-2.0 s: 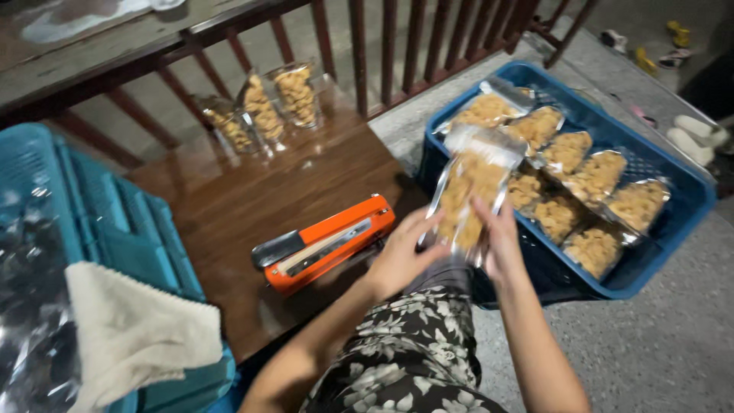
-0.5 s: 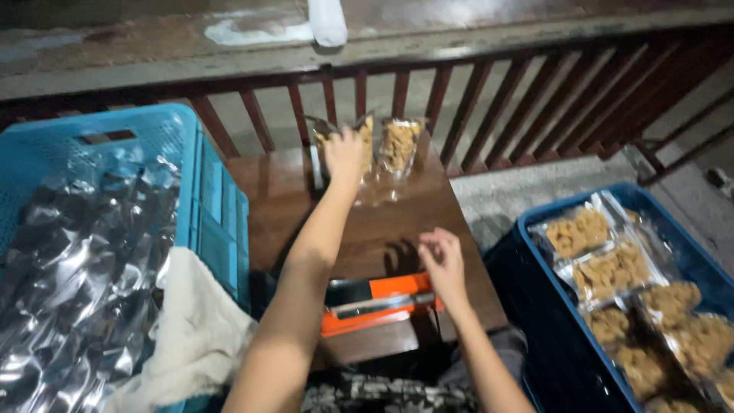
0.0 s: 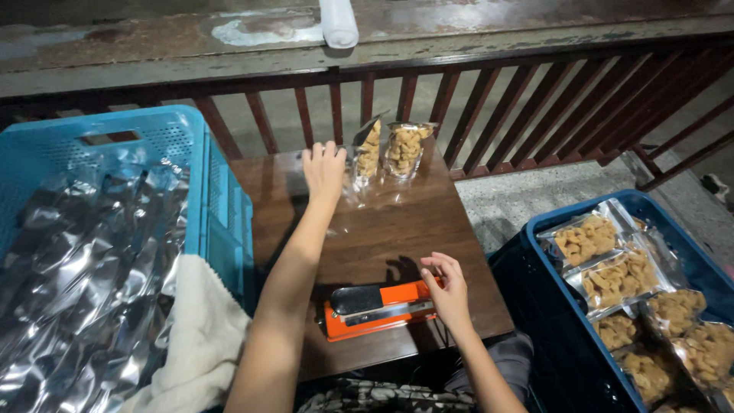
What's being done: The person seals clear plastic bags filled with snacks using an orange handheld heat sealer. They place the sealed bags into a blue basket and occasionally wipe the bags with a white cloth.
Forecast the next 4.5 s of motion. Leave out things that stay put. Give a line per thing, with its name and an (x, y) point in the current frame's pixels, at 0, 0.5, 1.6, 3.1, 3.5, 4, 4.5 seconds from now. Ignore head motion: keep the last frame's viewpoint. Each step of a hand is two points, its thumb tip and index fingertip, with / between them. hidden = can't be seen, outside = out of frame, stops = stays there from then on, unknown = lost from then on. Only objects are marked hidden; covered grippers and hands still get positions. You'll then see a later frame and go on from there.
clear bag of snacks: (326, 184) (399, 331) (405, 364) (403, 372) (404, 371) (404, 368) (440, 386)
orange heat sealer: (381, 307) (381, 307) (397, 311) (397, 311) (397, 312) (399, 313) (411, 319)
left hand: (339, 156)/(340, 155) (396, 277)/(404, 269) (349, 308)/(340, 295) (348, 308)/(340, 295) (348, 306)/(339, 294) (350, 305)/(341, 293) (414, 290)/(411, 272)
right hand: (424, 272)/(424, 261) (392, 351)/(423, 291) (418, 352)/(410, 332) (416, 361)/(413, 343) (404, 363)/(415, 338) (403, 364)/(412, 338) (450, 386)/(442, 358)

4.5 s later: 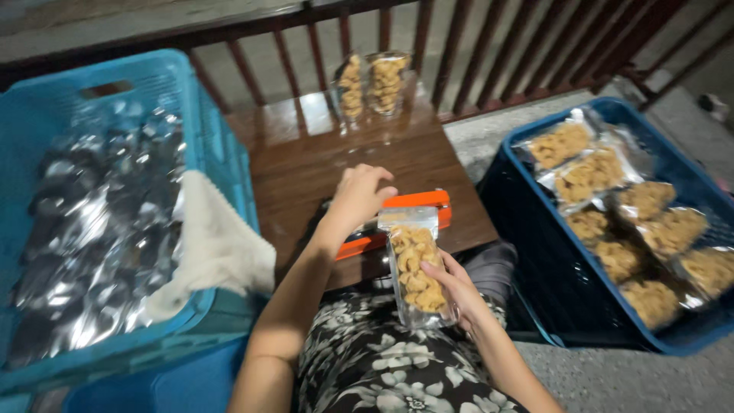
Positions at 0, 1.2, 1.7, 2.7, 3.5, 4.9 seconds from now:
clear bag of snacks: (417, 267) (611, 204) (611, 202) (625, 212) (622, 221) (622, 221)
clear bag of snacks: (350, 88) (350, 88) (350, 88) (350, 88) (357, 87) (394, 269)
left hand: (391, 193)/(388, 178) (579, 216)/(572, 205) (588, 165)/(586, 150) (603, 214)/(600, 198) (346, 82)/(342, 76) (336, 223)/(331, 211)
right hand: (426, 265)/(421, 250) (650, 201)/(687, 205) (651, 251)/(650, 242) (593, 228)/(639, 222) (602, 237)/(619, 237) (397, 257)/(403, 242)

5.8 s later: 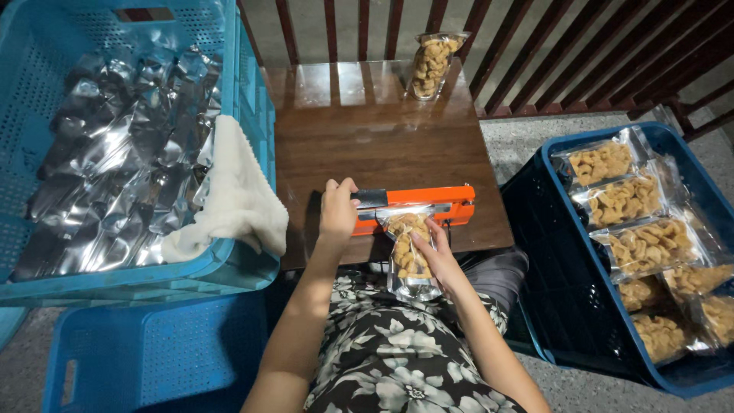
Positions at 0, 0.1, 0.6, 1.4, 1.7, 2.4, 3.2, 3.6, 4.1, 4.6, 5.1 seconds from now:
clear bag of snacks: (411, 250) (410, 250) (411, 250) (411, 249) (412, 249) (412, 248) (437, 258) (579, 269) (689, 284) (684, 277) (683, 285)
left hand: (355, 201)/(353, 190) (355, 201)/(353, 190) (356, 202)/(352, 190) (355, 201)/(352, 188) (354, 200)/(354, 188) (352, 200)/(354, 187) (394, 212)/(389, 198) (532, 339)/(567, 287) (650, 292)/(680, 291) (622, 293)/(659, 282) (544, 120)/(551, 114)
right hand: (415, 236)/(424, 221) (415, 236)/(425, 222) (415, 237)/(424, 223) (415, 237)/(424, 221) (416, 236)/(424, 220) (417, 236)/(425, 219) (446, 247)/(449, 231) (581, 274)/(611, 264) (691, 287)/(717, 294) (673, 286)/(701, 294) (563, 174)/(574, 163)

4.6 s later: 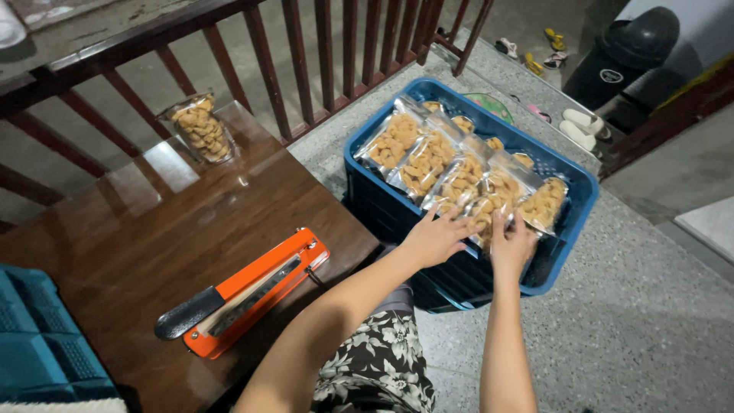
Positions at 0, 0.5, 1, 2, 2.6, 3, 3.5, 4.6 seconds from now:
clear bag of snacks: (202, 128) (202, 128) (204, 135) (295, 342) (273, 338) (273, 339) stops
left hand: (462, 248)/(479, 225) (312, 147)/(314, 138) (181, 130)/(176, 127) (179, 318)/(168, 307) (185, 326)/(174, 311) stops
right hand: (494, 215)/(515, 208) (354, 186)/(357, 172) (310, 211)/(310, 196) (297, 345)/(295, 308) (271, 337)/(273, 305) stops

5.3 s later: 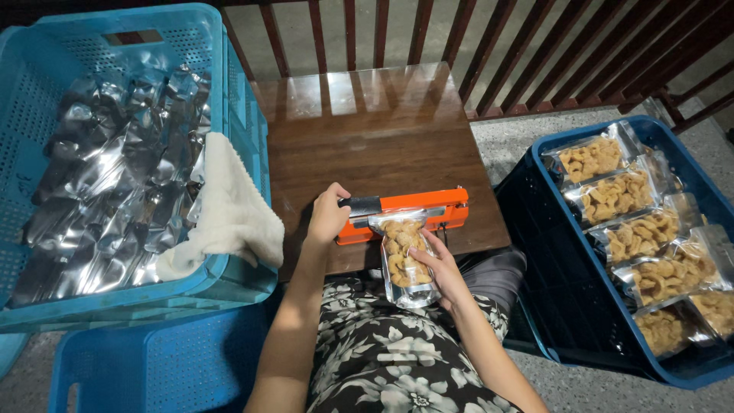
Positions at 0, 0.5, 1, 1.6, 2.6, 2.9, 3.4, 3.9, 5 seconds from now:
clear bag of snacks: (407, 256) (437, 268) (573, 283) (706, 315) (682, 323) stops
white cloth: (229, 215) (229, 215) (229, 215) (229, 215) (229, 215) (229, 215) (229, 215) (225, 198) (275, 217)
left hand: (346, 207)/(344, 195) (392, 215)/(392, 202) (538, 333)/(568, 292) (644, 310)/(692, 314) (609, 269)/(628, 254) (473, 223)/(477, 205) (237, 222)/(199, 202) (230, 223)/(216, 209) (229, 194)/(218, 183)
right hand: (413, 252)/(418, 231) (450, 266)/(449, 246) (577, 295)/(599, 279) (701, 325)/(720, 321) (628, 259)/(635, 249) (477, 224)/(474, 210) (304, 203)/(296, 187) (261, 207)/(254, 170) (311, 181)/(295, 166)

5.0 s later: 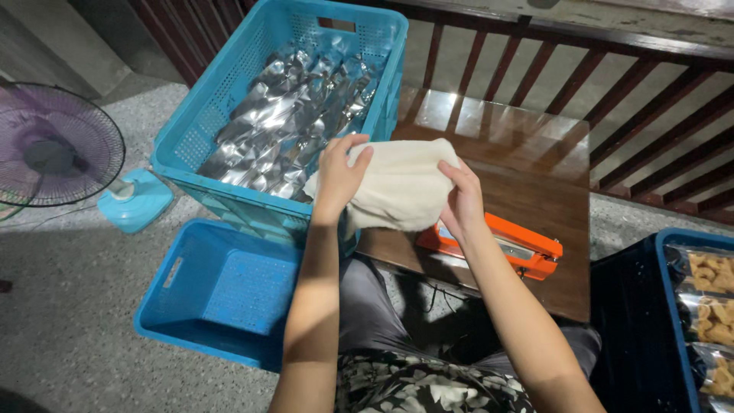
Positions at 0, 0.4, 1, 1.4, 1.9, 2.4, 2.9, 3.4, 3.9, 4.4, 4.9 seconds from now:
clear bag of snacks: hidden hidden hidden hidden hidden (327, 179) (318, 162) (468, 298) (481, 326) (482, 342) (487, 349)
white cloth: (396, 184) (417, 177) (408, 178) (422, 146) (461, 144) (475, 186) (468, 226) (516, 305) (542, 314) (558, 301) (543, 296)
left hand: (371, 149)/(366, 137) (373, 141)/(365, 129) (351, 137)/(351, 147) (351, 137)/(350, 153) (345, 150)/(340, 162) (319, 198)/(320, 191) (394, 216)/(384, 210) (504, 258)/(486, 229) (504, 255)/(499, 261) (521, 272)/(515, 267) (511, 269)/(515, 273)
right hand: (442, 165)/(433, 148) (475, 152)/(455, 140) (463, 147)/(442, 139) (481, 105)/(460, 94) (523, 113)/(495, 92) (471, 144)/(468, 131) (438, 211)/(446, 175) (522, 283)/(525, 263) (542, 305)/(539, 294) (536, 320)/(543, 297) (534, 298)/(541, 283)

